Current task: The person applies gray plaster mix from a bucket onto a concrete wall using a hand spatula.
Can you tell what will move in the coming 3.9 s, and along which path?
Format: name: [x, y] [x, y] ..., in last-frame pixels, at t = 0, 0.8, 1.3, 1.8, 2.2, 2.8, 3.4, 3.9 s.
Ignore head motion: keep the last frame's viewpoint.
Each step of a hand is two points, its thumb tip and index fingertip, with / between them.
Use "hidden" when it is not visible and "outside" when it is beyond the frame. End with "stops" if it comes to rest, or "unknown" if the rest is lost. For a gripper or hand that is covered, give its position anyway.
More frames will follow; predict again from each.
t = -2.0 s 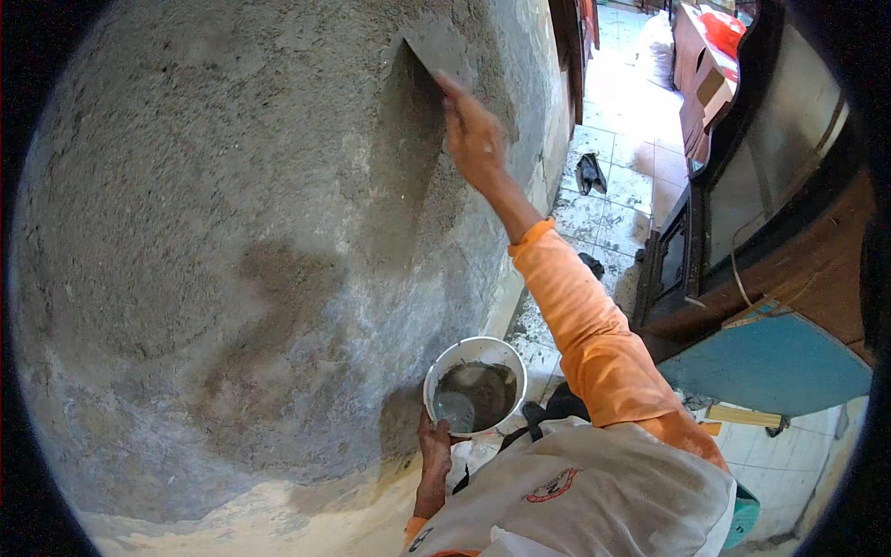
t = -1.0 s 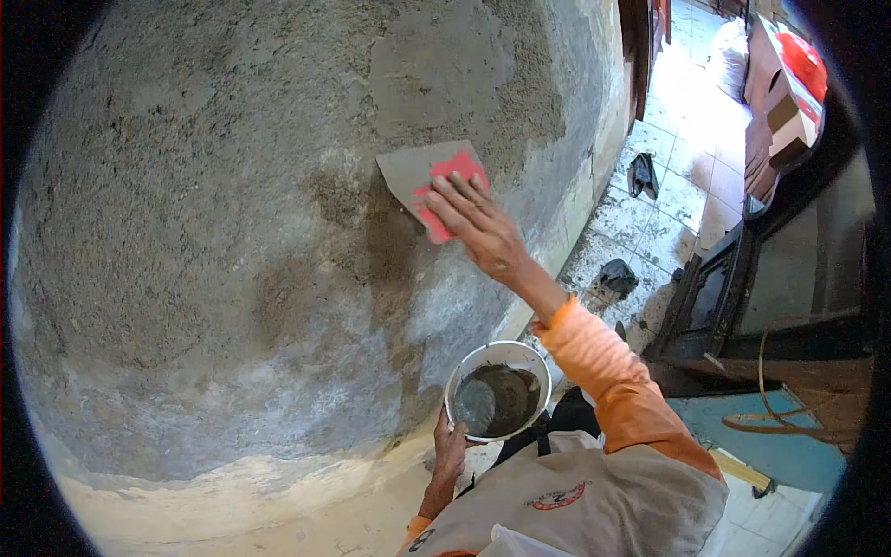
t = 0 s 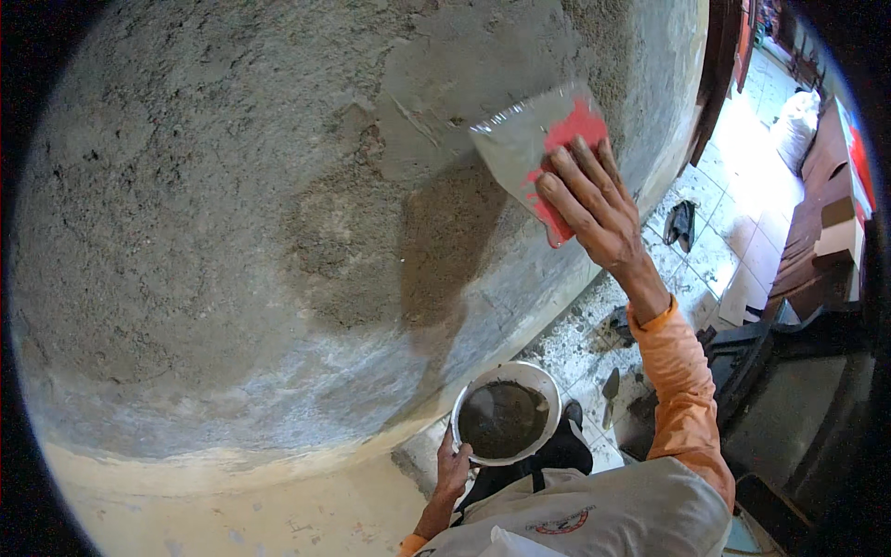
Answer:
red-handled plastering spatula: [540, 145] [505, 123] [472, 86] [552, 89] [456, 87] [494, 37] [474, 422] [506, 449]
white plaster bucket: [507, 414] [502, 418] [508, 416] [505, 416] [502, 424] [492, 428] [503, 434] [527, 441]
left hand: [466, 448]/[455, 419] [462, 449]/[453, 420] [469, 448]/[456, 417] [466, 447]/[457, 418] [460, 454]/[450, 424] [448, 456]/[443, 428] [453, 444]/[453, 415] [477, 443]/[480, 413]
right hand: [551, 203]/[533, 168] [531, 186]/[501, 151] [506, 164]/[481, 117] [572, 163]/[571, 122] [465, 161]/[450, 107] [515, 121]/[512, 70] [484, 427]/[479, 414] [498, 438]/[493, 429]

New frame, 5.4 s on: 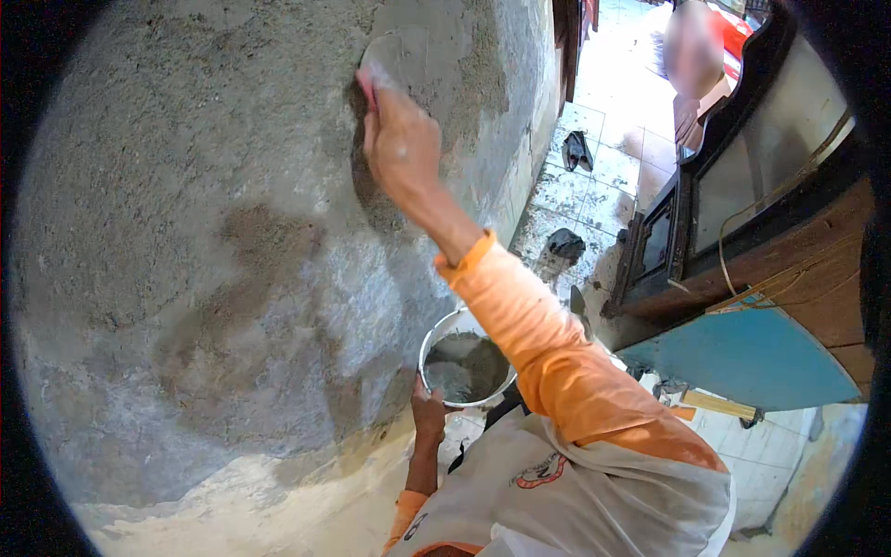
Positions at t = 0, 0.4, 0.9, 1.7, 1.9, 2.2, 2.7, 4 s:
red-handled plastering spatula: [386, 70] [468, 58] [405, 118] [430, 81] [453, 117] [418, 41] [423, 151] [459, 51]
white plaster bucket: [466, 359] [459, 361] [468, 353] [490, 341] [499, 328] [502, 322] [499, 337] [478, 353]
left hand: [441, 388]/[429, 362] [429, 401]/[411, 374] [436, 391]/[418, 366] [465, 382]/[448, 359] [474, 369]/[453, 347] [479, 363]/[459, 345] [473, 376]/[453, 352] [452, 393]/[433, 365]
right hand: [388, 103]/[391, 91] [467, 71]/[470, 61] [433, 154]/[426, 121] [447, 113]/[427, 89] [474, 141]/[455, 119] [452, 70]/[435, 39] [446, 178]/[427, 154] [474, 84]/[472, 58]

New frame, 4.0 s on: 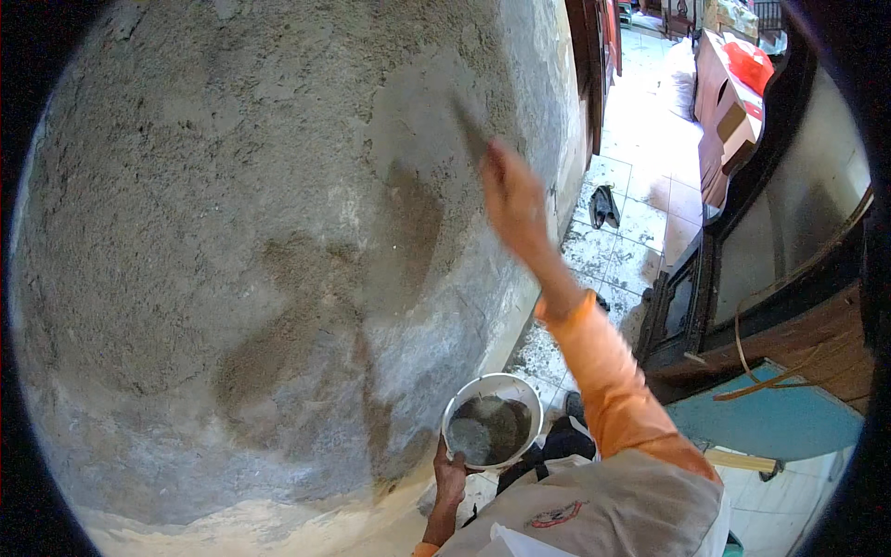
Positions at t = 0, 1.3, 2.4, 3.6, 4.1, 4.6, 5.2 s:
red-handled plastering spatula: [471, 131] [441, 212] [505, 389] [526, 379] [551, 405] [539, 376] [542, 321]
white plaster bucket: [491, 421] [504, 408] [535, 398] [547, 382] [570, 374] [551, 370] [536, 332]
left hand: [461, 456]/[446, 429] [473, 442]/[456, 416] [491, 418]/[479, 392] [501, 386]/[500, 358] [532, 378]/[538, 347] [506, 379]/[502, 351] [494, 359]/[479, 340]
right hand: [487, 167]/[485, 138] [473, 230]/[462, 199] [522, 386]/[515, 376] [532, 368]/[528, 359] [529, 383]/[522, 377] [532, 363]/[522, 352] [551, 303]/[544, 293]

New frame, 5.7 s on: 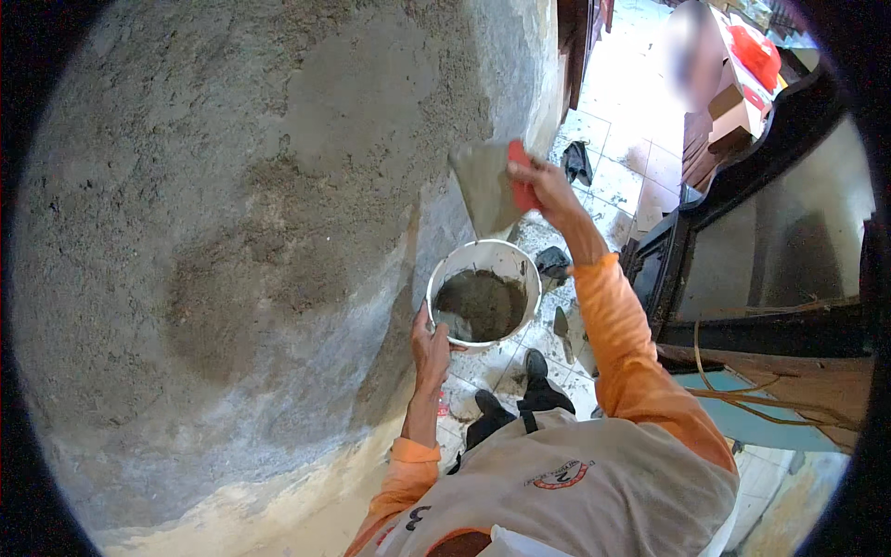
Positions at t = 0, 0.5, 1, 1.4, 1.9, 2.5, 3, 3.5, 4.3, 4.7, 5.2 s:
red-handled plastering spatula: [494, 184] [442, 81] [482, 124] [455, 81] [454, 119] [444, 125] [484, 138] [394, 154] [428, 81] [391, 193] [428, 62]
white plaster bucket: [483, 292] [462, 341] [445, 355] [448, 359] [445, 364] [453, 364] [459, 363] [464, 367] [482, 370] [473, 378] [474, 366]
left hand: [442, 326]/[430, 301] [422, 366]/[412, 342] [408, 384]/[397, 359] [415, 390]/[403, 366] [414, 390]/[403, 366] [421, 394]/[408, 371] [423, 392]/[410, 365] [432, 395]/[419, 372] [448, 399]/[436, 374] [436, 402]/[425, 375] [432, 395]/[422, 367]
right hand: [509, 167]/[506, 160] [434, 96]/[443, 82] [491, 123]/[499, 119] [460, 71]/[463, 64] [494, 107]/[492, 98] [443, 125]/[445, 114] [490, 148]/[491, 144] [410, 194]/[405, 163] [434, 120]/[432, 88] [410, 229]/[399, 195] [435, 101]/[431, 69]

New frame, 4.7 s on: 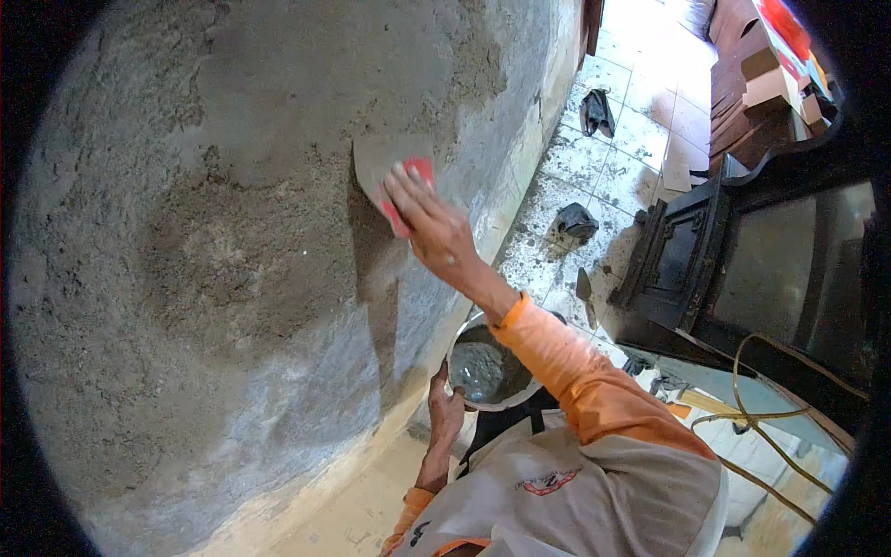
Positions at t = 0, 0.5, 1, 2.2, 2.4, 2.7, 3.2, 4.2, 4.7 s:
red-handled plastering spatula: [391, 173] [425, 5] [447, 80] [426, 207] [476, 16] [388, 178] [391, 53] [479, 381] [509, 373]
white plaster bucket: [496, 361] [497, 348] [510, 339] [508, 351] [510, 349] [504, 354] [502, 360] [497, 412] [513, 400]
left hand: [457, 386]/[445, 359] [453, 380]/[442, 351] [473, 368]/[460, 341] [472, 380]/[456, 356] [472, 379]/[456, 355] [471, 386]/[452, 364] [470, 396]/[452, 370] [450, 414]/[451, 388] [483, 388]/[487, 362]
right hand: [419, 214]/[401, 176] [440, 54]/[430, 13] [470, 134]/[462, 92] [448, 227]/[437, 192] [481, 74]/[481, 35] [405, 216]/[388, 177] [401, 117]/[387, 67] [472, 364]/[471, 352] [495, 353]/[494, 341]

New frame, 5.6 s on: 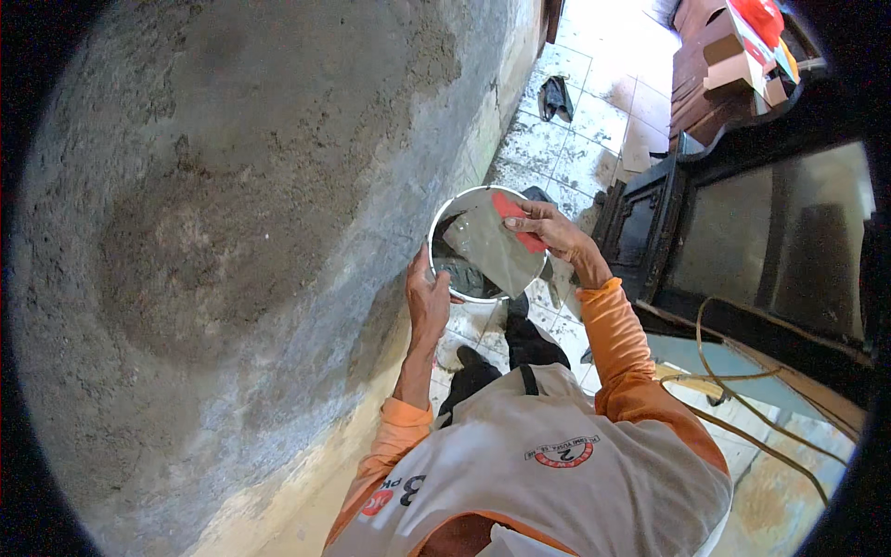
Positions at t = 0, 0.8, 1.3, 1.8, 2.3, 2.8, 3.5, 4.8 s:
red-handled plastering spatula: [497, 242] [443, 65] [418, 91] [455, 56] [408, 49] [473, 76] outside [413, 59]
white plaster bucket: [487, 244] [448, 293] [439, 306] [444, 305] [443, 312] [437, 315] [447, 310] [461, 313]
left hand: [442, 275]/[429, 243] [410, 317]/[401, 287] [398, 333]/[388, 306] [407, 335]/[397, 310] [406, 339]/[394, 312] [399, 346]/[388, 317] [411, 344]/[394, 313] [418, 343]/[407, 315]
right hand: [510, 222]/[502, 211] [448, 57]/[455, 52] [435, 101]/[439, 84] [461, 44]/[458, 40] [408, 41]/[407, 33] [497, 70]/[493, 63] outside [434, 101]/[430, 66]

